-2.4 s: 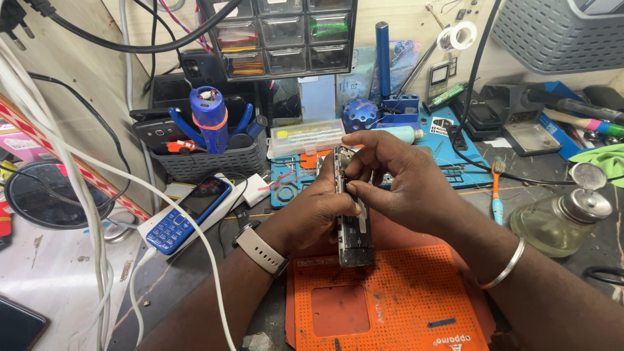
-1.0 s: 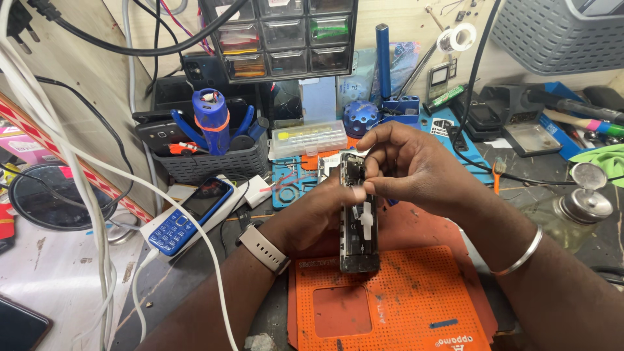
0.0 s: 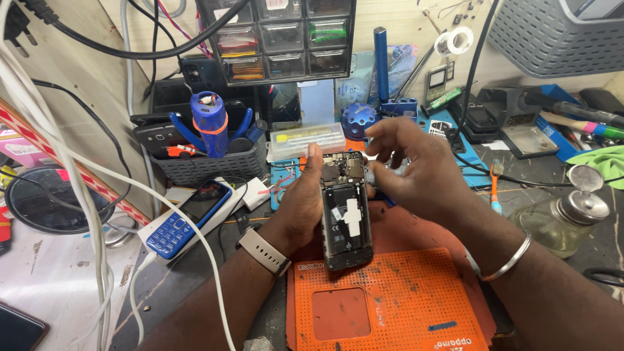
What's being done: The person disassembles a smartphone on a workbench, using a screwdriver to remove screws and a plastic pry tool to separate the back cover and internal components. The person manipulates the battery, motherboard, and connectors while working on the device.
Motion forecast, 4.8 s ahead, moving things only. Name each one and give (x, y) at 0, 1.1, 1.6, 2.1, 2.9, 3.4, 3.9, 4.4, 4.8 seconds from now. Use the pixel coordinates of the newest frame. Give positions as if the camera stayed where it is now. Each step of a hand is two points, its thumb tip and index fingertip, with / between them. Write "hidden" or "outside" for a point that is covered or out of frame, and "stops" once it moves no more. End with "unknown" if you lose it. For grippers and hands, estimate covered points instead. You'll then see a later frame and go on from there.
opened smartphone with exposed battery: (346, 211) (353, 210) (359, 214) (360, 215) (352, 212) stops
left hand: (310, 148)/(364, 168) (328, 163)/(361, 137) (352, 182)/(360, 136) (351, 184)/(367, 139) (334, 169)/(354, 139) (326, 163)/(349, 139) (326, 159)/(353, 139) (325, 158)/(356, 142) (334, 158)/(361, 141)
right hand: (373, 167)/(371, 137) (364, 173)/(370, 138) (368, 169)/(375, 140) (371, 168)/(381, 143) (359, 191)/(366, 162) (355, 190)/(363, 164) (356, 187)/(365, 166) (357, 184)/(367, 163) (359, 185)/(367, 160)

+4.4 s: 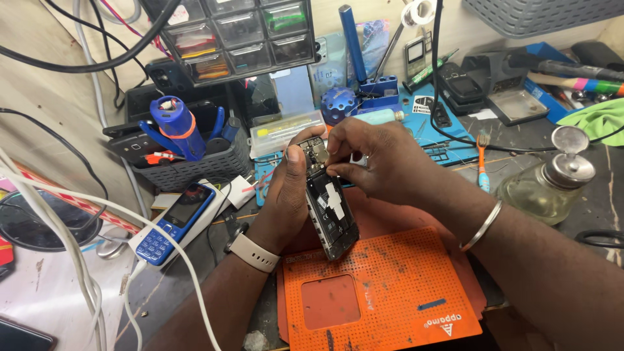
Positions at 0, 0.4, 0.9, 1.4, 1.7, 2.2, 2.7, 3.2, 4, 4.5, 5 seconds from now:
opened smartphone with exposed battery: (329, 199) (329, 197) (328, 198) (328, 198) (329, 198) (330, 197) (327, 197) (325, 204) (308, 198) (297, 185) (295, 185)
white phone back cover with black inner plate: hidden hidden hidden hidden hidden hidden hidden hidden (353, 157) (353, 163) (330, 161)
left hand: (290, 149)/(325, 129) (298, 148)/(331, 127) (299, 149)/(330, 126) (296, 148)/(327, 128) (298, 149)/(328, 125) (305, 153)/(335, 125) (294, 149)/(327, 125) (284, 145)/(329, 134) (263, 129)/(322, 121) (248, 124)/(299, 115) (244, 127)/(297, 118)
right hand: (330, 171)/(337, 149) (333, 172)/(338, 146) (333, 172)/(339, 145) (328, 173)/(339, 152) (332, 173)/(339, 148) (337, 172)/(343, 147) (338, 178)/(345, 150) (336, 163)/(343, 140) (354, 129)/(368, 114) (378, 160)/(403, 138) (370, 175)/(388, 152)

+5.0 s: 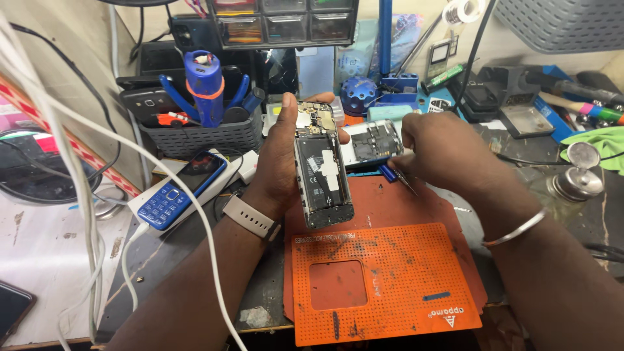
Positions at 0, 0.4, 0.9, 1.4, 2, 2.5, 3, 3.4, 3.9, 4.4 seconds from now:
opened smartphone with exposed battery: (322, 165) (322, 168) (323, 170) (334, 188) (330, 230) stops
silver precision screwdriver: (402, 179) (396, 169) (428, 164) (429, 180) (414, 160) (383, 144) (374, 167) (372, 170) (369, 179) (367, 173)
white phone back cover with black inner plate: (369, 143) (344, 141) stops
left hand: (283, 96)/(332, 98) (286, 99)/(335, 100) (291, 101)/(338, 101) (322, 113)/(367, 126) (365, 178)/(364, 182) (358, 193)/(355, 183) (346, 198)/(331, 193) stops
right hand: (392, 167)/(413, 147) (402, 186)/(415, 178) (442, 173)/(448, 164) (428, 175)/(427, 171) (420, 172)/(422, 161) (377, 160)/(389, 102) (374, 180)/(366, 132) (373, 187)/(364, 140) (367, 185)/(351, 153) (367, 186)/(346, 143)

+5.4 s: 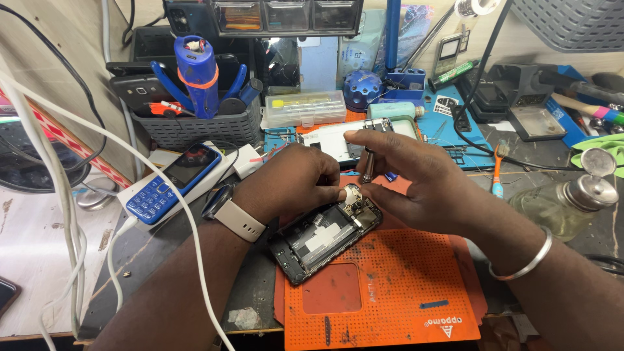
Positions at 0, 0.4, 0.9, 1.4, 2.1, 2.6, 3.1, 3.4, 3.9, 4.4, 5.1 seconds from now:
silver precision screwdriver: (369, 169) (369, 173) (383, 149) (372, 166) (373, 170) (372, 170) (375, 166) (377, 163) (374, 168) (372, 175) (378, 178)
left hand: (342, 199)/(330, 193) (343, 200)/(329, 193) (347, 203)/(343, 182) (344, 208)/(334, 194) (342, 201)/(340, 193) stops
right hand: (363, 196)/(348, 135) (362, 201)/(350, 137) (376, 174)/(377, 101) (370, 192)/(355, 133) (370, 196)/(351, 139) (361, 201)/(348, 133) (371, 191)/(358, 126) (373, 190)/(359, 127) (367, 193)/(357, 138) (370, 199)/(352, 145) (366, 202)/(358, 152)

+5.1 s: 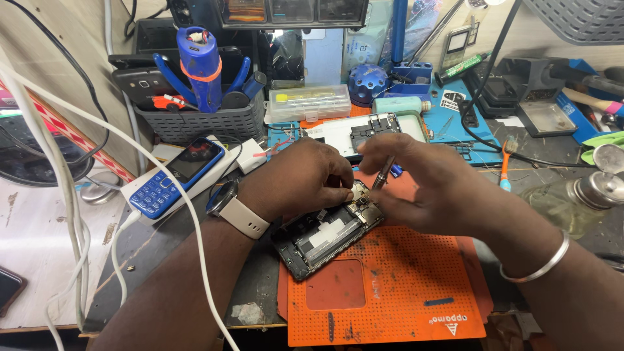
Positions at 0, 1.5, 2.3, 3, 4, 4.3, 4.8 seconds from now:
silver precision screwdriver: (383, 175) (400, 137) (394, 146) (393, 152) (387, 153) (389, 152) (402, 154)
left hand: (347, 199)/(346, 189) (325, 132)/(328, 127) (336, 198)/(331, 189) (338, 196)/(332, 190) (336, 194)/(355, 185) stops
right hand: (371, 199)/(363, 148) (387, 149)/(406, 95) (385, 151)/(401, 114) (379, 160)/(396, 127) (376, 163)/(392, 134) (376, 163)/(393, 135) (388, 159)/(404, 132)

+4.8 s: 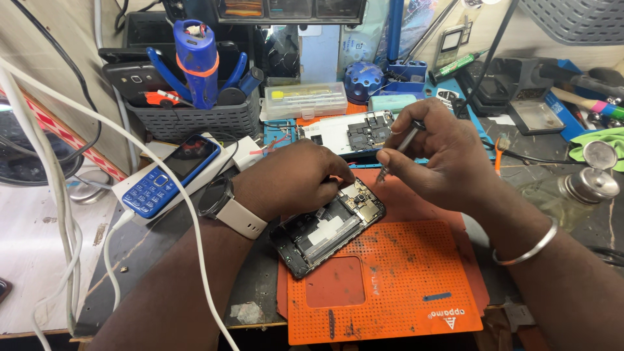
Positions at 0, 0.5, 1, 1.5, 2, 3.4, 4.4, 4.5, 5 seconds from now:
silver precision screwdriver: (399, 150) (397, 161) (392, 165) (388, 170) (392, 164) (404, 158) stops
left hand: (334, 188)/(348, 183) (333, 187)/(348, 182) (334, 188)/(348, 183) (335, 188)/(349, 183) (335, 188)/(350, 182) (332, 188)/(350, 181) (330, 186)/(348, 181) (329, 185)/(347, 180) (351, 193)/(350, 184)
right hand: (385, 156)/(401, 128) (383, 167)/(390, 142) (377, 171)/(385, 144) (375, 171)/(376, 145) (378, 163)/(388, 143) (389, 160)/(403, 136) (397, 153)/(406, 143) (397, 152)/(406, 144) (402, 146)/(410, 141)

